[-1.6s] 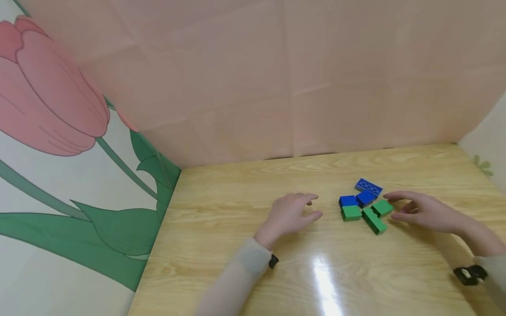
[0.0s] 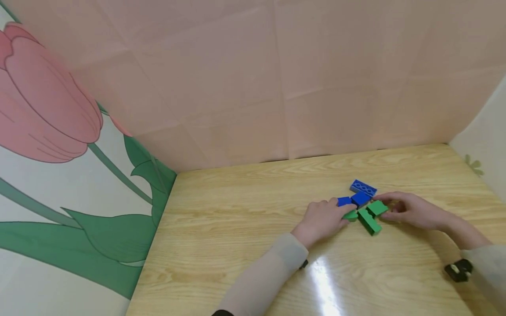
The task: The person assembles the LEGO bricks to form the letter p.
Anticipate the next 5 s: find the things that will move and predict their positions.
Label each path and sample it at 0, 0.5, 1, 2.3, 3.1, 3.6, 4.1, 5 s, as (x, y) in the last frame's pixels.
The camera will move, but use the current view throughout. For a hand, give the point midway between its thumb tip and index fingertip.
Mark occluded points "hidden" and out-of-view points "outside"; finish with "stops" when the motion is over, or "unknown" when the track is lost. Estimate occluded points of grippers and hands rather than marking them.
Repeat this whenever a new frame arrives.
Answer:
green square LEGO brick: (351, 216) (352, 216) (352, 217) (349, 214) (337, 205) (324, 205) (312, 205) (295, 210)
green square LEGO brick: (377, 208) (377, 209) (377, 209) (383, 206) (379, 204) (370, 205) (362, 204) (343, 206)
left hand: (365, 215) (365, 214) (365, 216) (363, 212) (349, 205) (334, 205) (321, 206) (304, 211)
right hand: (387, 208) (388, 209) (390, 210) (398, 206) (389, 202) (381, 204) (371, 203) (351, 206)

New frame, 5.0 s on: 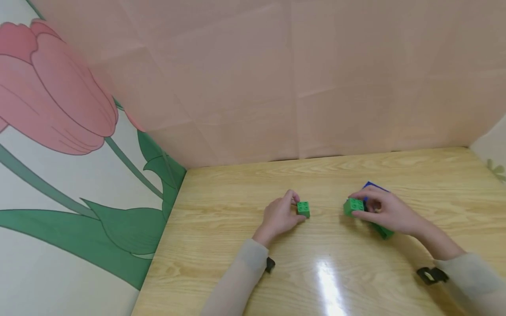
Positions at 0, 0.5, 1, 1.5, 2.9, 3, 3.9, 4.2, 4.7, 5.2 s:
green square LEGO brick: (353, 207) (350, 209) (344, 209) (332, 206) (306, 205) stops
right hand: (362, 208) (358, 210) (353, 209) (340, 206) (313, 203) stops

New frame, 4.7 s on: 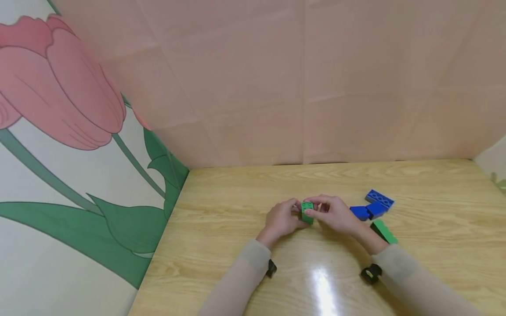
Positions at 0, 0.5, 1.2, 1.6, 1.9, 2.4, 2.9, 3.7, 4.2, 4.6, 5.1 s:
right hand: (315, 208) (315, 207) (340, 202) (360, 198) (381, 192) (399, 195) (395, 199) (396, 201) (397, 200) (397, 201) (399, 196)

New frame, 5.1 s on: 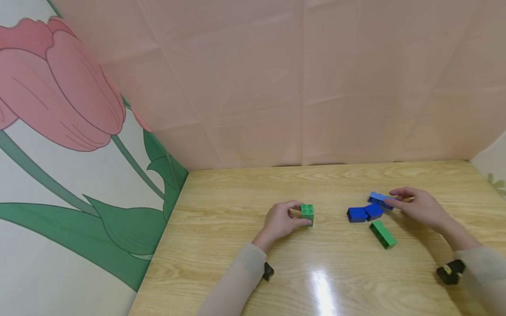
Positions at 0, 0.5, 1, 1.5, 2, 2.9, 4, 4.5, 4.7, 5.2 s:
long light blue LEGO brick: (382, 200) (383, 200) (384, 197) (384, 194) (377, 190) (356, 195) (328, 205) (321, 204) stops
right hand: (397, 198) (399, 201) (400, 200) (400, 196) (392, 193) (369, 199) (343, 209) (335, 208) (333, 207) (330, 208)

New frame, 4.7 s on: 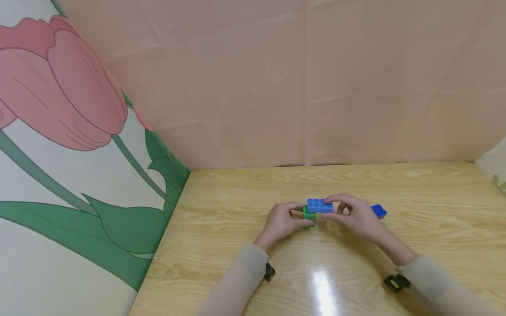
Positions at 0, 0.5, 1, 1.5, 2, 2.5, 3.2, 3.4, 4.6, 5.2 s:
dark blue square LEGO brick: (379, 211) (379, 211) (379, 211) (379, 211) (379, 211) (379, 211) (379, 211) (379, 211) (378, 207) (371, 203)
right hand: (335, 208) (332, 209) (330, 210) (330, 211) (342, 202) (371, 198) (391, 208) (391, 211) (391, 208) (383, 204)

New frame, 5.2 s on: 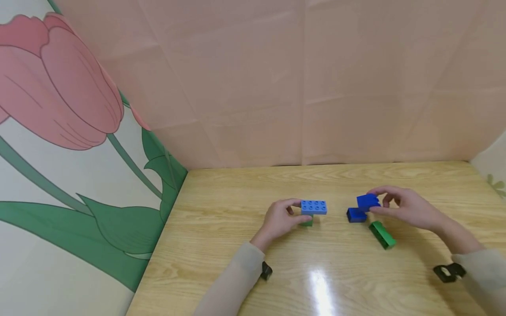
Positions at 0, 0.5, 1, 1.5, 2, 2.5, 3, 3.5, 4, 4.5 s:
dark blue square LEGO brick: (368, 202) (362, 201) (345, 200) (329, 198) (315, 197) (310, 199) stops
right hand: (380, 203) (371, 201) (353, 201) (336, 198) (322, 197) (316, 198) (316, 197) (314, 200) (314, 200) (326, 192)

